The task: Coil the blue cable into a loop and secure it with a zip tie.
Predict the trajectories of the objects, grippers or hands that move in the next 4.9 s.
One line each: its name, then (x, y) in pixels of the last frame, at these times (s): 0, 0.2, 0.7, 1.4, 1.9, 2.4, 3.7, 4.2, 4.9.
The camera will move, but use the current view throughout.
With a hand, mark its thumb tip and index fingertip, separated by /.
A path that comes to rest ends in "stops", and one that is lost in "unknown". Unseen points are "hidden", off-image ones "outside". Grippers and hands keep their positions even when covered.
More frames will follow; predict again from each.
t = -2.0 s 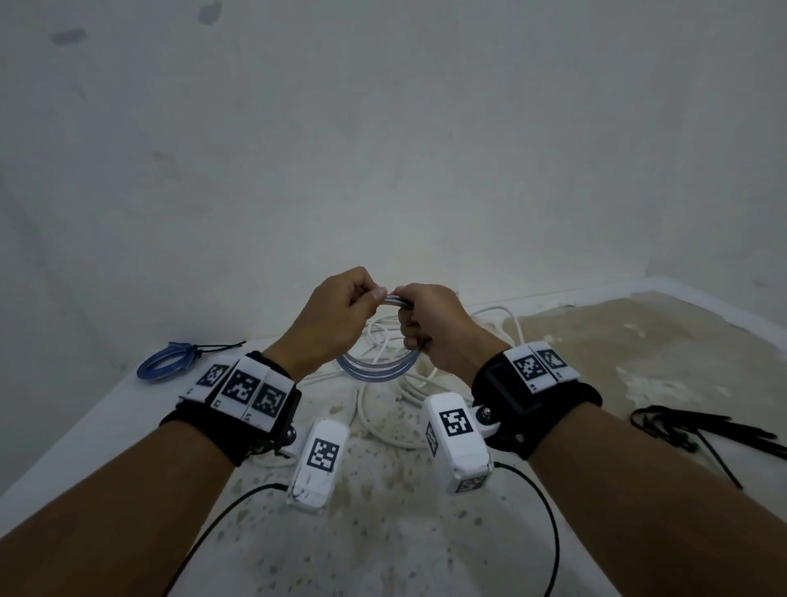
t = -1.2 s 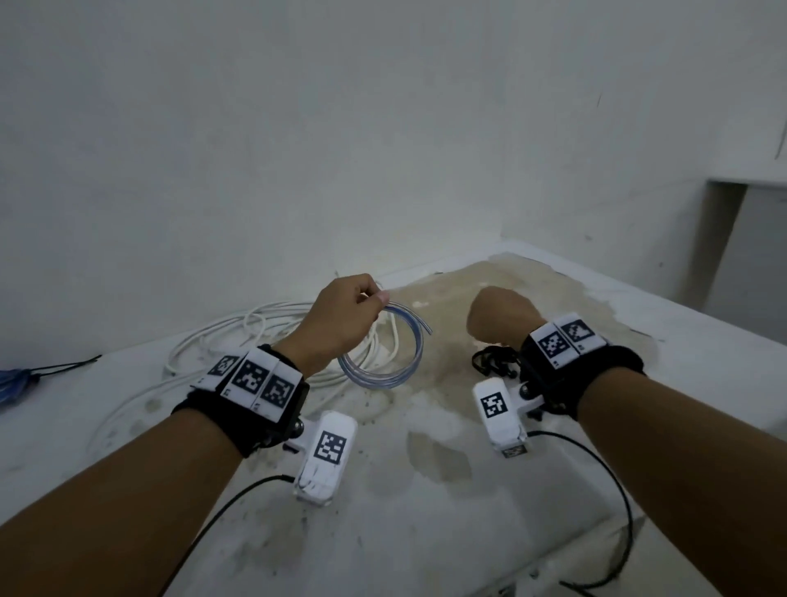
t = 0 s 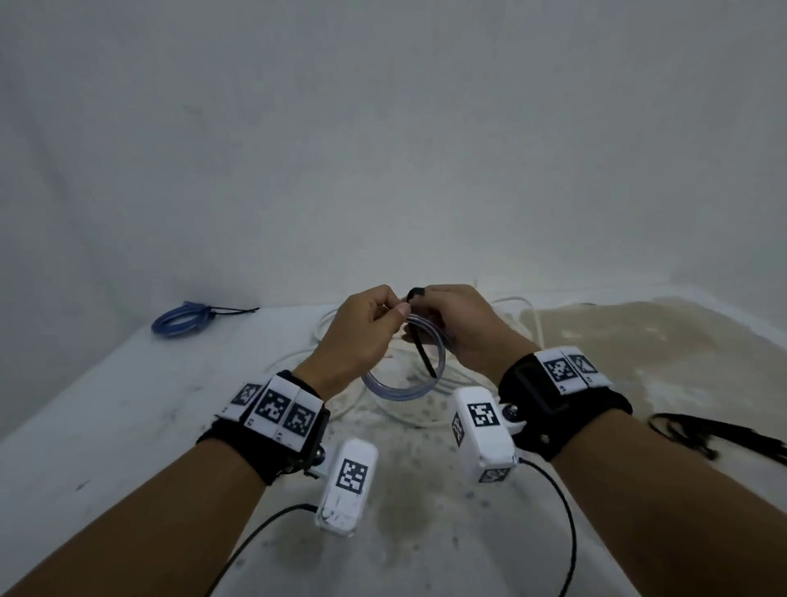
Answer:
blue cable coil: (403, 358) (364, 373) (360, 335) (351, 330) (358, 332) (359, 338) (379, 329) (389, 344) (392, 335)
black zip tie: (419, 338) (383, 341) (363, 284) (346, 277) (352, 284) (360, 294) (391, 288) (395, 285) (397, 268)
left hand: (406, 306)/(398, 324) (362, 321)/(362, 336) (356, 285)/(368, 278) (343, 295)/(337, 298) (349, 289)/(362, 289) (357, 292)/(356, 300) (386, 286)/(397, 301) (385, 301)/(398, 311) (374, 288)/(387, 285)
right hand: (412, 305)/(406, 312) (370, 326)/(365, 332) (360, 280)/(371, 266) (335, 287)/(345, 290) (366, 264)/(354, 260) (367, 273)/(359, 272) (386, 266)/(386, 272) (386, 264)/(395, 278) (385, 257)/(395, 277)

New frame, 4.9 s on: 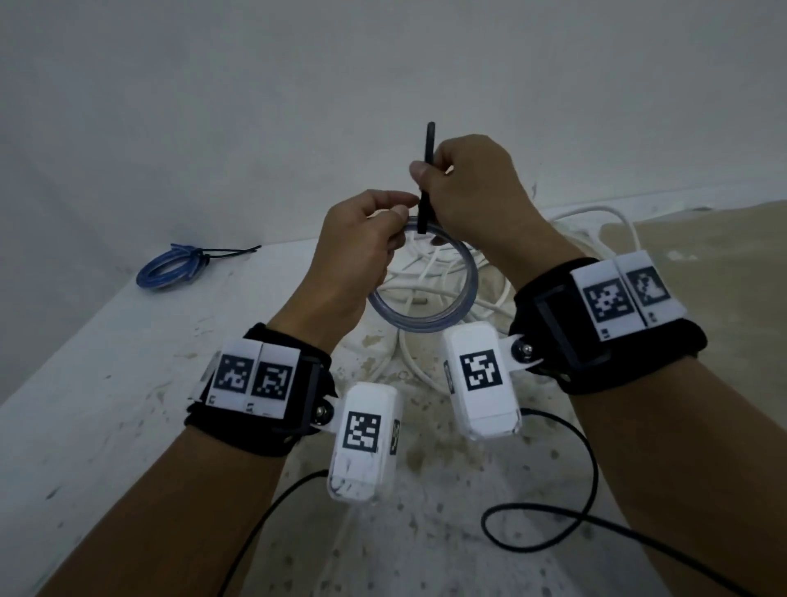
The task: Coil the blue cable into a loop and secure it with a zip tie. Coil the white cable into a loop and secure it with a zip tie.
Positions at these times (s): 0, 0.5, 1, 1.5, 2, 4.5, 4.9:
blue cable coil: (424, 279) (426, 273) (444, 259) (446, 282) (404, 276) (167, 261) (167, 261)
black zip tie: (427, 176) (433, 171) (455, 155) (452, 191) (406, 213) (221, 250) (221, 250)
left hand: (394, 211)/(413, 204) (419, 203)/(431, 207) (445, 191)/(464, 210) (441, 222)/(448, 246) (383, 211)/(400, 227) (127, 308)/(117, 307) (306, 291)/(310, 295)
right hand: (408, 158)/(424, 190) (422, 147)/(435, 182) (449, 134)/(466, 167) (451, 167)/(465, 190) (402, 171)/(392, 226) (238, 258)/(243, 267) (455, 251)/(482, 260)

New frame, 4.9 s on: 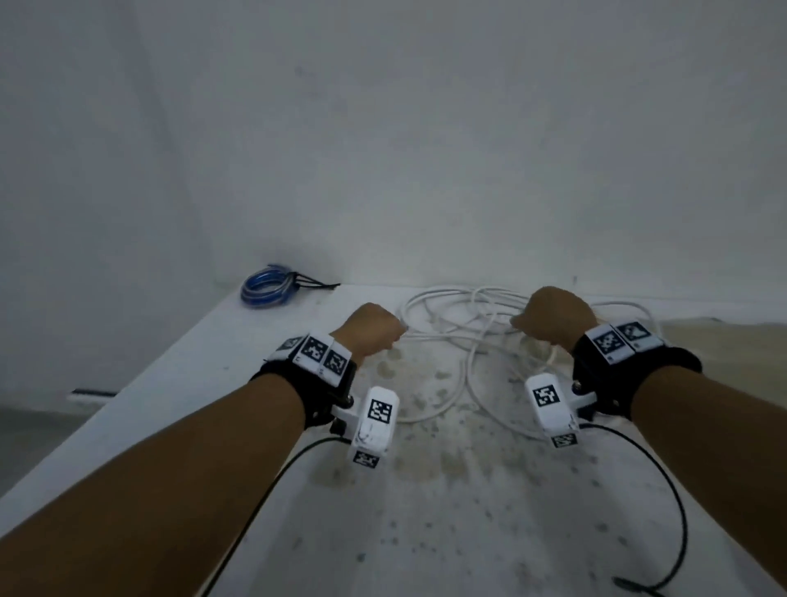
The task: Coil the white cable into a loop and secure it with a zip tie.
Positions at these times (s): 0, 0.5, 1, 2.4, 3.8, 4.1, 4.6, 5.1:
white cable: (473, 332) (541, 340) (561, 304) (583, 373) (503, 164) (531, 148) (447, 124) (499, 107)
pile of loose white cables: (482, 342) (482, 342) (482, 342) (482, 342) (532, 353) (548, 368) (528, 360) (583, 385)
left hand: (402, 329)/(404, 332) (470, 351)/(485, 340) (466, 272)/(451, 287) (475, 345)/(498, 338) (407, 91)/(400, 108) (445, 95)/(440, 115) (313, 56)/(318, 77) (381, 45)/(384, 73)
right hand: (516, 318)/(539, 328) (556, 367)/(579, 342) (585, 303)/(575, 359) (717, 406)/(718, 410) (606, 358)/(619, 321) (530, 228)/(531, 272) (586, 329)/(624, 328) (527, 280)/(533, 311)

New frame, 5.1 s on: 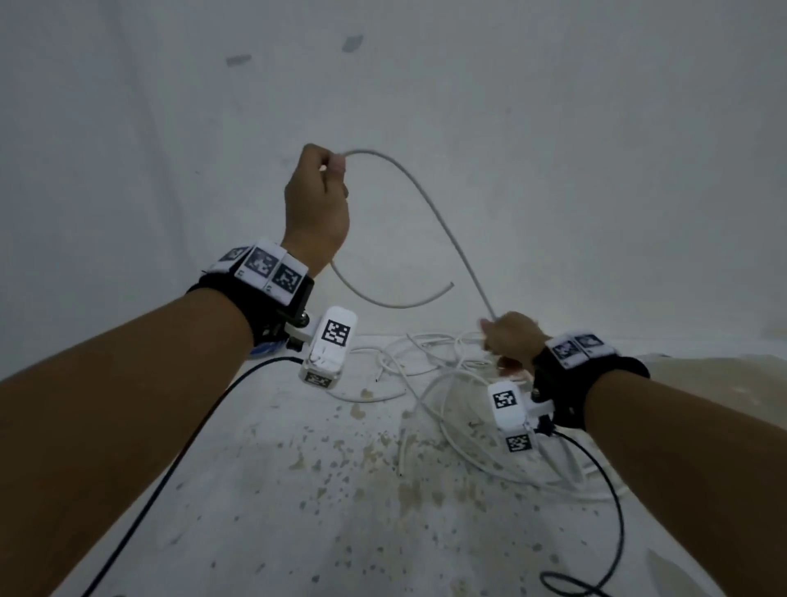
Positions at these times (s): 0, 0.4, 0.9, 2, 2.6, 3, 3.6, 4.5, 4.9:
white cable: (418, 197) (451, 202) (462, 357) (495, 308) (392, 328) (400, 320) (394, 331) (402, 320) (402, 322)
left hand: (334, 157)/(338, 174) (338, 242)/(336, 255) (365, 305)/(368, 314) (443, 323)/(449, 352) (366, 286)/(380, 290) (375, 288)/(385, 289) (395, 268)/(400, 285) (398, 260)/(403, 283) (395, 259)/(403, 280)
right hand: (479, 325)/(487, 352) (579, 278)/(563, 284) (561, 328)/(559, 330) (526, 282)/(519, 265) (425, 258)/(412, 278) (425, 263)/(418, 273) (411, 281)/(407, 297) (411, 263)/(406, 294) (424, 273)/(411, 295)

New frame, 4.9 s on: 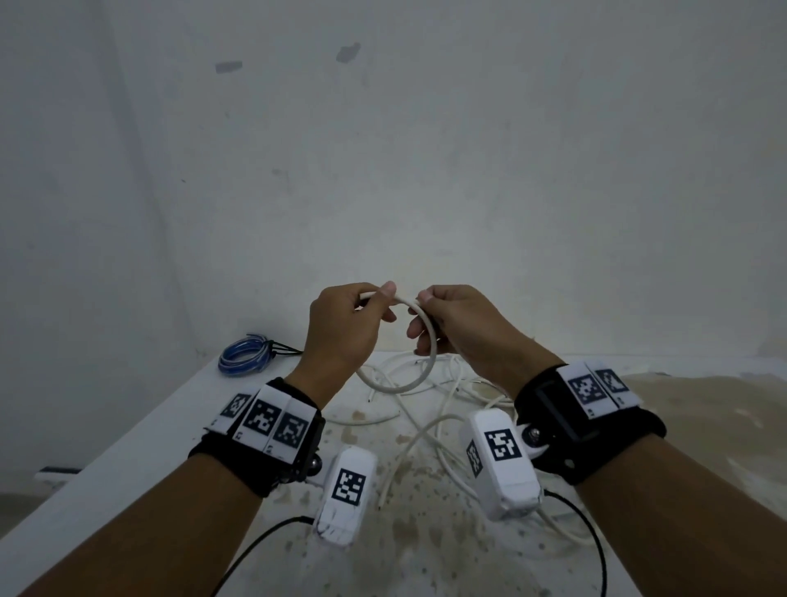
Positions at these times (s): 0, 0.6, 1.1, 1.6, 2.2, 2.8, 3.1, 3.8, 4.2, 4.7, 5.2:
white cable: (397, 345) (399, 342) (437, 255) (568, 232) (467, 281) (416, 306) (409, 300) (401, 307) (396, 302) (389, 293) (390, 288)
left hand: (390, 277)/(399, 300) (385, 268)/(397, 297) (479, 330)/(524, 410) (488, 278)/(501, 270) (441, 244)/(445, 250) (385, 277)/(387, 279) (390, 258)/(400, 262) (409, 258)/(415, 273) (409, 243)/(408, 263) (386, 231)/(391, 248) (389, 216)/(400, 234)
right hand: (421, 292)/(407, 315) (403, 282)/(405, 316) (473, 208)/(464, 235) (634, 187)/(608, 211) (506, 259)/(493, 278) (449, 268)/(438, 291) (439, 273)/(438, 293) (430, 276)/(417, 286) (452, 259)/(434, 284) (424, 258)/(421, 288) (422, 259)/(398, 262)

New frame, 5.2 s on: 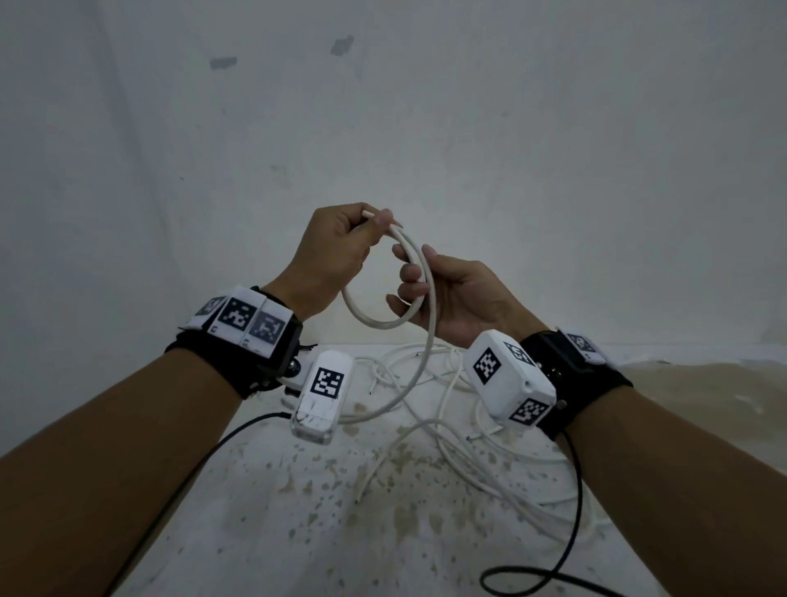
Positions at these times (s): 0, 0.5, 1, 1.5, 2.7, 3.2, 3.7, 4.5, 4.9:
white cable: (387, 281) (396, 296) (408, 287) (422, 271) (389, 302) (388, 311) (383, 333) (399, 350) (415, 359)
left hand: (385, 209)/(396, 226) (397, 235)/(404, 254) (408, 245)/(399, 247) (380, 286)/(392, 288) (363, 254)/(378, 258) (366, 270)/(388, 264) (398, 268)/(389, 301) (403, 281)/(403, 307) (422, 302)/(417, 316)
right hand: (418, 251)/(394, 255) (417, 253)/(401, 279) (438, 254)/(433, 268) (466, 260)/(456, 267) (420, 281)/(410, 292) (419, 286)/(396, 298) (423, 268)/(392, 314) (418, 303)/(403, 322) (435, 307)/(432, 318)

